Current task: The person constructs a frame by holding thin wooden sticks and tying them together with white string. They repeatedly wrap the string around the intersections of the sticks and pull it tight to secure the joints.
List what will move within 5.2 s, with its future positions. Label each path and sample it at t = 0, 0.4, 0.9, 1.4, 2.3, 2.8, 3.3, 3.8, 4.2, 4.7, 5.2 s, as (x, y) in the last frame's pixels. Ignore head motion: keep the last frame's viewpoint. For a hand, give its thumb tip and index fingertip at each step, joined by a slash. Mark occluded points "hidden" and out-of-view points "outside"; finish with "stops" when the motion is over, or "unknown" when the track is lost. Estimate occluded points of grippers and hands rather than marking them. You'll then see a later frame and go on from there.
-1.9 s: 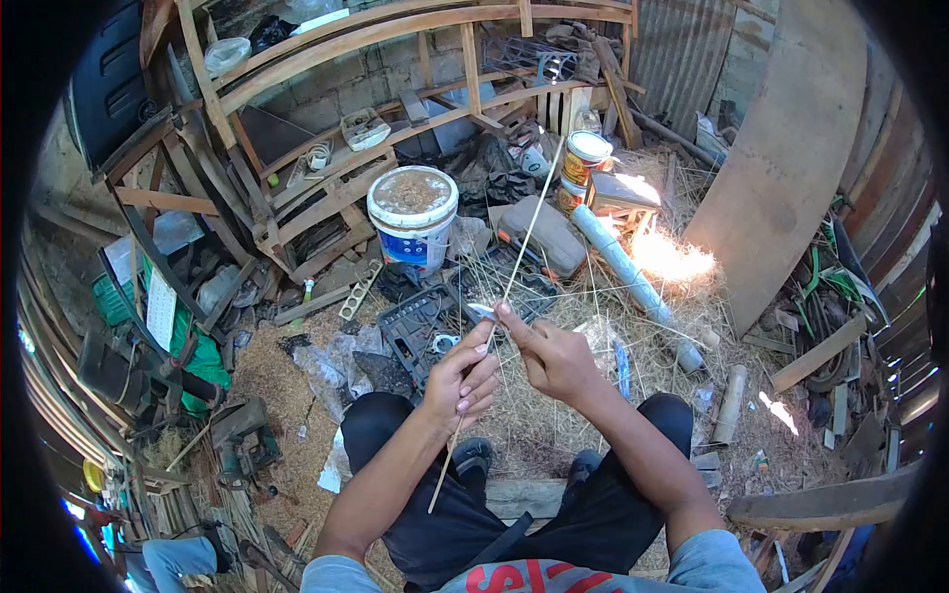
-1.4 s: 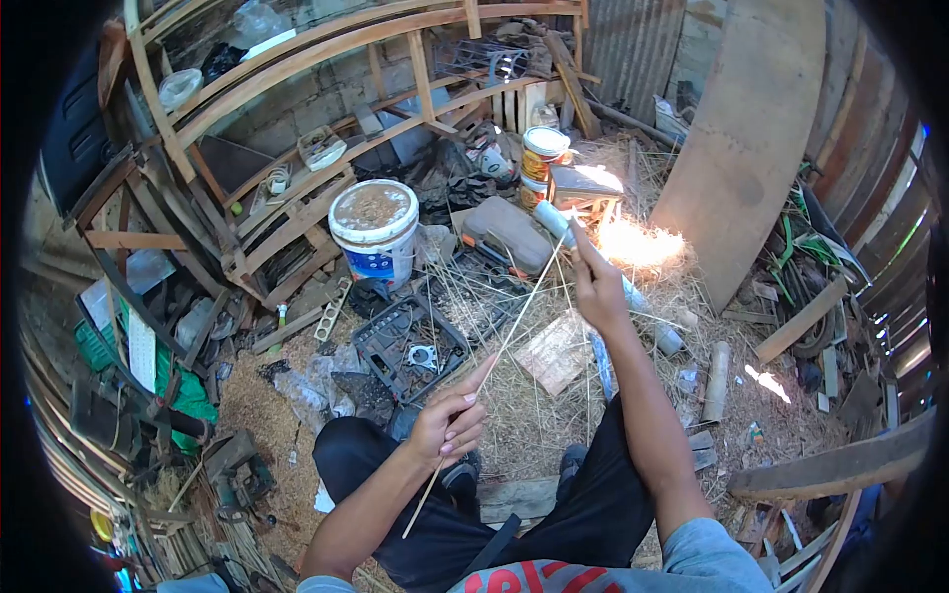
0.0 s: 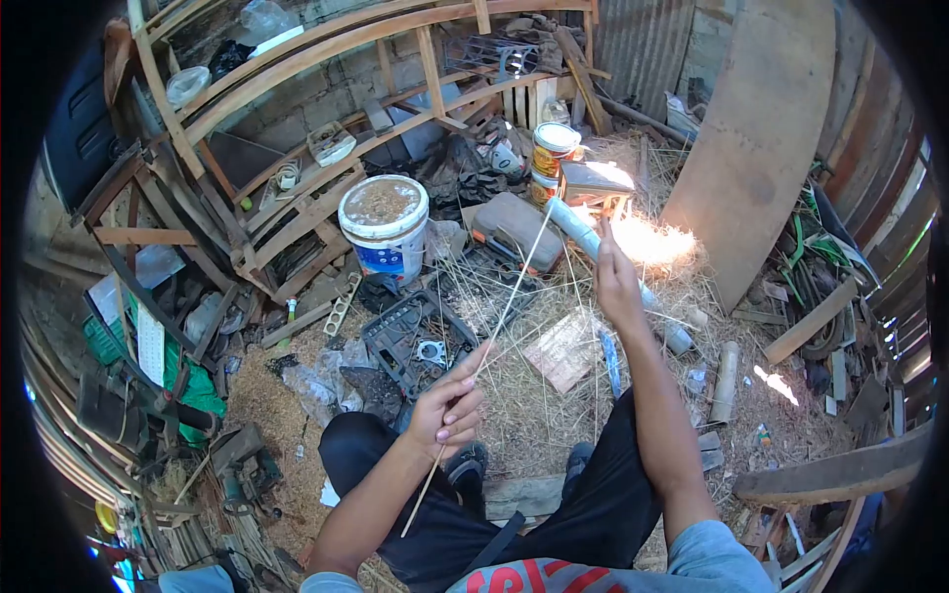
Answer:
thin bamboo stick: (480, 365) (463, 346) (467, 357) (480, 390) (466, 353) (460, 366) (489, 400) (457, 375) (464, 383) (466, 381) (469, 370)
small knife with dark handle: (605, 248) (469, 346) (500, 313) (632, 245) (489, 337) (490, 320) (624, 248) (465, 371) (509, 311) (618, 251) (488, 338)
left hand: (468, 382)/(489, 347) (453, 359)/(467, 323) (459, 368)/(478, 330) (476, 395)/(501, 361) (458, 363)/(476, 323) (456, 372)/(474, 331) (479, 409)/(504, 373) (450, 375)/(465, 344) (460, 383)/(484, 343) (461, 391)/(482, 349) (460, 377)/(480, 341)
right hand: (600, 250)/(604, 221) (498, 364)/(463, 331) (515, 331)/(488, 292) (625, 241)/(628, 215) (496, 357)/(488, 306) (506, 342)/(477, 305) (623, 249)/(619, 224) (490, 386)/(453, 357) (522, 331)/(501, 292) (612, 254)/(613, 229) (512, 356)/(483, 318)

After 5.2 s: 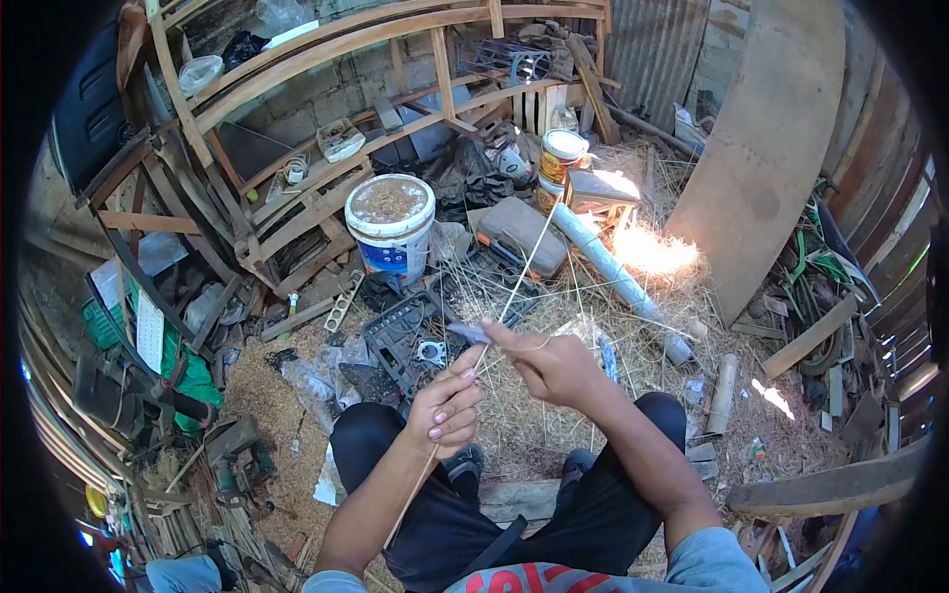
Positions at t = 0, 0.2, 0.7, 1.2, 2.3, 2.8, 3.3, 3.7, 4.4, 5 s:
thin bamboo stick: (473, 371) (481, 393) (486, 398) (490, 390) (475, 398) (467, 376) (480, 390) (470, 373) (482, 392) (486, 405)
small knife with dark handle: (494, 339) (587, 282) (578, 293) (574, 296) (579, 280) (522, 330) (575, 287) (491, 356) (609, 267) (574, 300)
left hand: (464, 377)/(485, 342) (479, 392)/(504, 355) (490, 389)/(514, 352) (488, 385)/(513, 351) (469, 402)/(498, 363) (457, 385)/(480, 344) (469, 399)/(499, 358) (462, 379)/(484, 345) (474, 397)/(501, 362) (487, 400)/(514, 365)
right hand: (517, 358)/(490, 319) (582, 290)/(579, 249) (563, 287)/(549, 292) (560, 293)/(548, 289) (577, 286)/(570, 251) (533, 346)/(511, 306) (568, 294)/(565, 255) (513, 376)/(483, 345) (601, 264)/(594, 247) (559, 291)/(553, 304)

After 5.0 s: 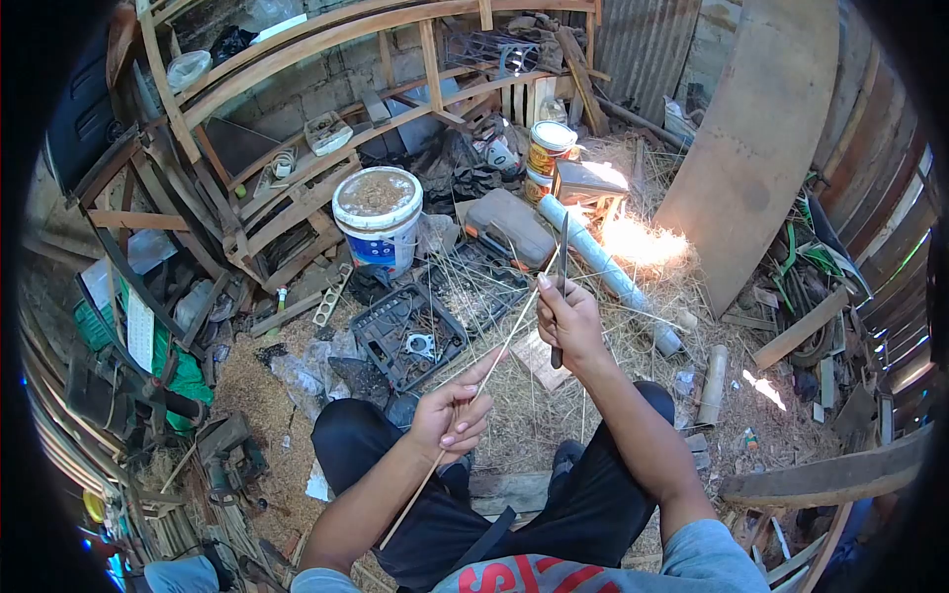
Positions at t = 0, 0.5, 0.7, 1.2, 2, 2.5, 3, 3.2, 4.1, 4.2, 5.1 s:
thin bamboo stick: (473, 396) (449, 378) (445, 378) (461, 385) (495, 391) (427, 433) (420, 438) (429, 436) (423, 440) stops
small knife with dark handle: (560, 289) (490, 336) (464, 347) (538, 278) (594, 273) (486, 336) (471, 326) (539, 284) (468, 335) (510, 288) (523, 289)
left hand: (473, 390)/(501, 355) (447, 372)/(467, 333) (439, 376)/(460, 334) (453, 395)/(479, 350) (488, 403)/(508, 366) (443, 368)/(457, 325) (441, 374)/(459, 332) (453, 388)/(476, 348) (443, 370)/(460, 334) (449, 376)/(467, 337) (444, 382)/(469, 344)
right hand: (545, 280)/(539, 293) (491, 356)/(471, 312) (486, 371)/(451, 333) (539, 296)/(529, 254) (571, 268)/(564, 275) (488, 353)/(473, 310) (492, 349)/(461, 315) (539, 292)/(530, 251) (494, 349)/(461, 316) (519, 312)/(501, 267) (524, 303)/(512, 258)

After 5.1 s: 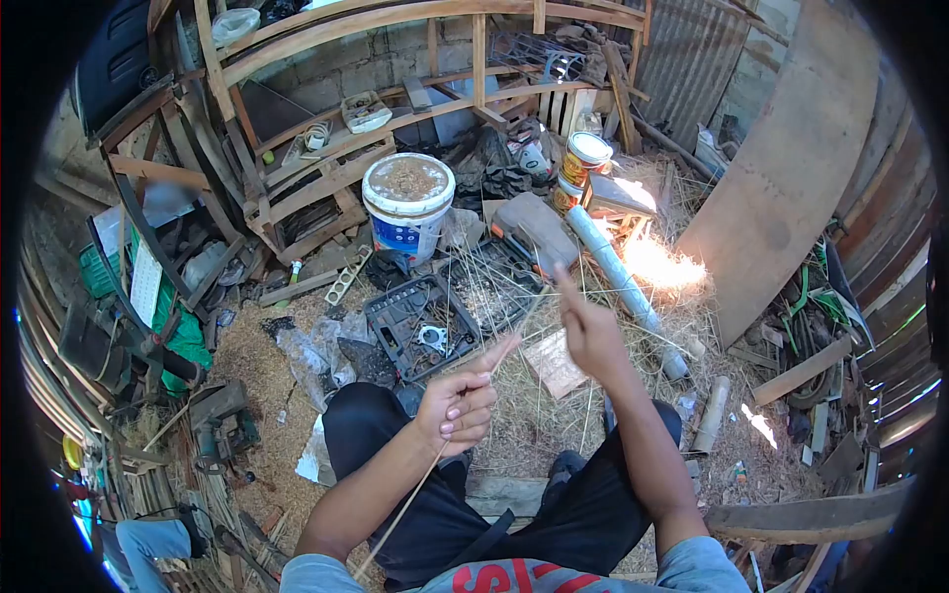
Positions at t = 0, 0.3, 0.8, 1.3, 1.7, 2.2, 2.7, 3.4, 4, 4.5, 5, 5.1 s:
small knife with dark handle: (566, 296) (517, 341) (539, 313) (497, 359) (512, 335) (497, 351) (581, 293) (505, 342) (515, 332) (537, 311) (501, 345) (524, 324)
left hand: (482, 379)/(510, 344) (478, 365)/(498, 335) (485, 369)/(504, 337) (481, 366)/(490, 348) (482, 366)/(500, 343) (477, 365)/(493, 335) (492, 379)/(515, 345) (484, 368)/(497, 332) (479, 366)/(494, 330) (484, 365)/(504, 333) (472, 365)/(491, 330) (478, 368)/(495, 333)
right hand: (565, 310)/(561, 265) (529, 361)/(507, 322) (546, 334)/(530, 291) (522, 378)/(491, 343) (531, 357)/(506, 319) (525, 370)/(498, 334) (579, 310)/(572, 267) (524, 366)/(500, 326) (524, 362)/(504, 321) (543, 331)/(528, 291) (517, 369)/(492, 331) (531, 347)/(515, 303)

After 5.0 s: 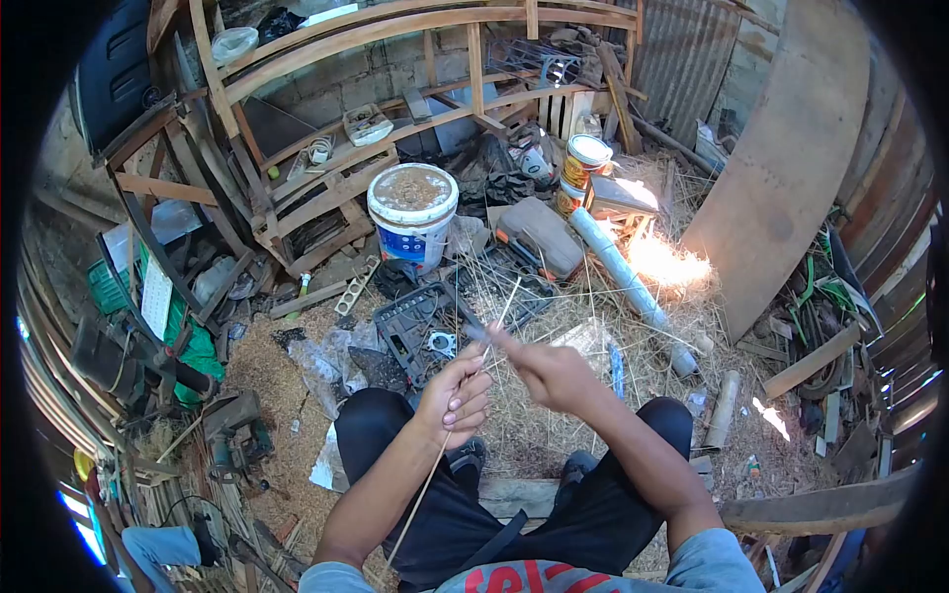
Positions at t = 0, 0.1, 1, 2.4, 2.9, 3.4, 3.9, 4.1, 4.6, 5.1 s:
thin bamboo stick: (446, 437) (451, 440) (448, 435) (452, 443) (448, 438) (450, 436) (461, 317) (471, 317) (502, 318) (513, 329)
small knife with dark handle: (504, 344) (526, 323) (559, 296) (578, 294) (599, 287) (561, 300) (544, 343) (519, 365) (574, 312) (599, 290)
left hand: (476, 363)/(494, 329) (482, 366)/(498, 332) (478, 363)/(494, 328) (492, 374)/(513, 339) (486, 372)/(507, 338) (479, 371)/(505, 333) (449, 264)/(458, 251) (450, 266)/(457, 255) (382, 301)/(440, 308) (474, 363)/(499, 344)
right hand: (521, 367)/(495, 330) (534, 345)/(517, 302) (558, 314)/(556, 271) (573, 314)/(568, 270) (595, 285)/(588, 271) (560, 306)/(554, 289) (515, 343)/(511, 337) (493, 366)/(484, 363) (564, 315)/(562, 307) (582, 300)/(589, 263)

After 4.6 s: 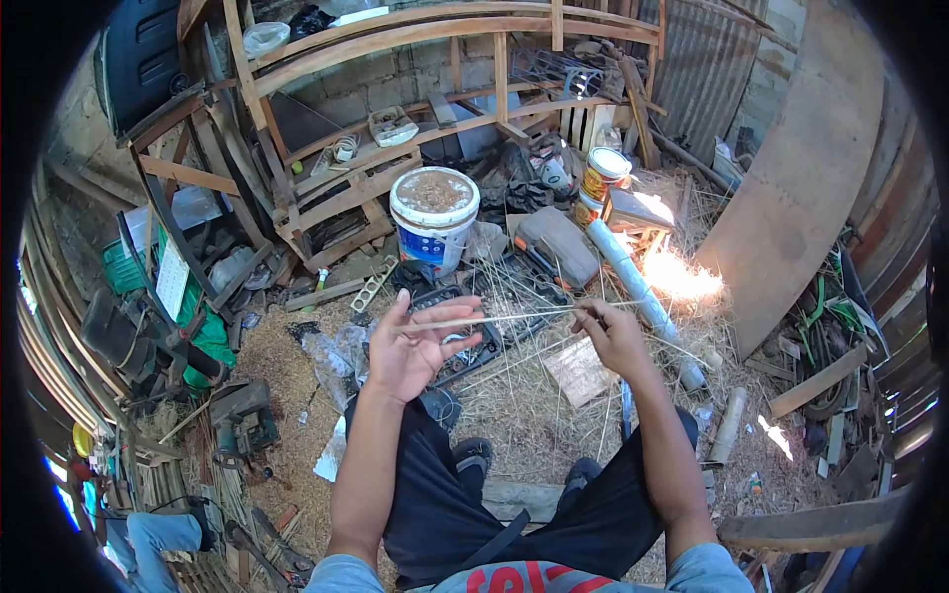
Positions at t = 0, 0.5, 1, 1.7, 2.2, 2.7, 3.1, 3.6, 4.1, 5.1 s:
thin bamboo stick: (522, 316) (532, 328) (545, 282) (540, 284) (546, 280) (555, 307) (534, 290) (548, 301) (533, 292) (542, 297)
small knife with dark handle: (590, 316) (615, 296) (516, 348) (517, 350) (522, 341) (650, 283) (512, 346) (557, 311) (577, 310) (513, 356)
left hand: (410, 292)/(465, 302) (494, 357)/(517, 341) (492, 343)/(517, 317) (500, 351)/(520, 322) (499, 351)/(518, 323) (506, 382)/(530, 351) (488, 357)/(492, 358) (497, 368)/(524, 336) (481, 364)/(511, 332) (486, 362)/(503, 338)
right hand: (580, 318)/(579, 311) (598, 304)/(607, 269) (530, 372)/(509, 334) (534, 371)/(510, 333) (535, 363)/(514, 324) (645, 284)/(650, 254) (529, 372)/(505, 331) (562, 334)/(548, 292) (577, 330)/(571, 290) (534, 373)/(513, 334)

